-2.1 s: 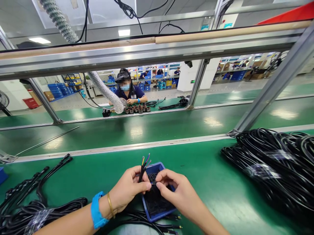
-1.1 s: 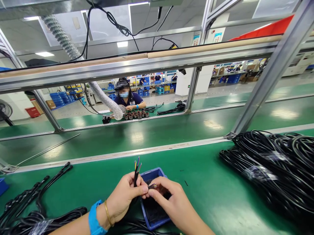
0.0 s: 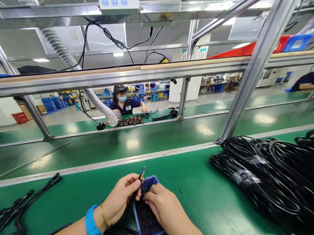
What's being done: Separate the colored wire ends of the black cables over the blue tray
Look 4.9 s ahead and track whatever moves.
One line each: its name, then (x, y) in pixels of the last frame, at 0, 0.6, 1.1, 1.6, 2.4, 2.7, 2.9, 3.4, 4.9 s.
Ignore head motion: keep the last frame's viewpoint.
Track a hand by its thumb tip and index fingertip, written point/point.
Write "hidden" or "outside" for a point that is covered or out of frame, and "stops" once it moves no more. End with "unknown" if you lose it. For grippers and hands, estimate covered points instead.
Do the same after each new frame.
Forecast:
black cable with colored wire ends: (139, 180) (135, 184) (136, 186) (138, 187) (137, 188) (136, 188) (137, 189) (137, 189) (135, 191)
left hand: (144, 181)/(143, 183) (146, 188)/(141, 192) (147, 189)/(141, 193) (147, 190)/(143, 196) (147, 191)/(143, 199) (147, 191)/(144, 196) (147, 191)/(143, 197) (147, 192)/(144, 198) (149, 203)/(140, 197)
right hand: (149, 198)/(144, 202) (154, 185)/(150, 187) (153, 188)/(149, 191) (148, 190)/(144, 195) (151, 190)/(149, 190) (153, 190)/(148, 186) (153, 187)/(150, 186) (151, 191)/(147, 192) (146, 195)/(145, 194)

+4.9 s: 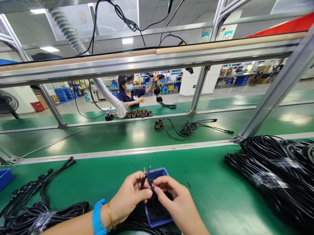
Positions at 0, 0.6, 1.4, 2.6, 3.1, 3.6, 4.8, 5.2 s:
left hand: (158, 194)/(149, 187) (153, 178)/(155, 181) (153, 186)/(150, 188) (153, 190)/(147, 190) (156, 190)/(147, 191) (157, 188)/(151, 190) (155, 196)/(147, 187) (150, 180)/(145, 179)
right hand: (155, 186)/(153, 184) (153, 196)/(151, 195) (161, 180)/(159, 184) (163, 185)/(155, 186) (164, 187)/(155, 188) (164, 181)/(157, 180) (155, 190)/(152, 191) (156, 205)/(155, 209)

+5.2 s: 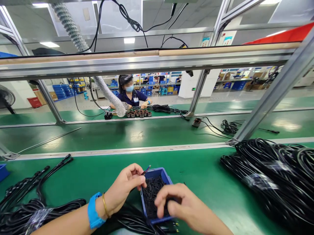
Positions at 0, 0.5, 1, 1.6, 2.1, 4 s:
black cable with colored wire ends: (143, 174) (148, 179) (148, 182) (149, 184) (149, 183) (147, 188)
left hand: (149, 178)/(144, 177) (151, 177)/(149, 181) (151, 183)/(148, 186) (154, 185)/(149, 188) (154, 184)/(149, 188) (154, 192)/(149, 193)
right hand: (155, 202)/(153, 206) (152, 188)/(148, 189) (160, 182)/(154, 181) (159, 181)/(155, 184) (159, 181)/(154, 186) (160, 187)/(156, 182)

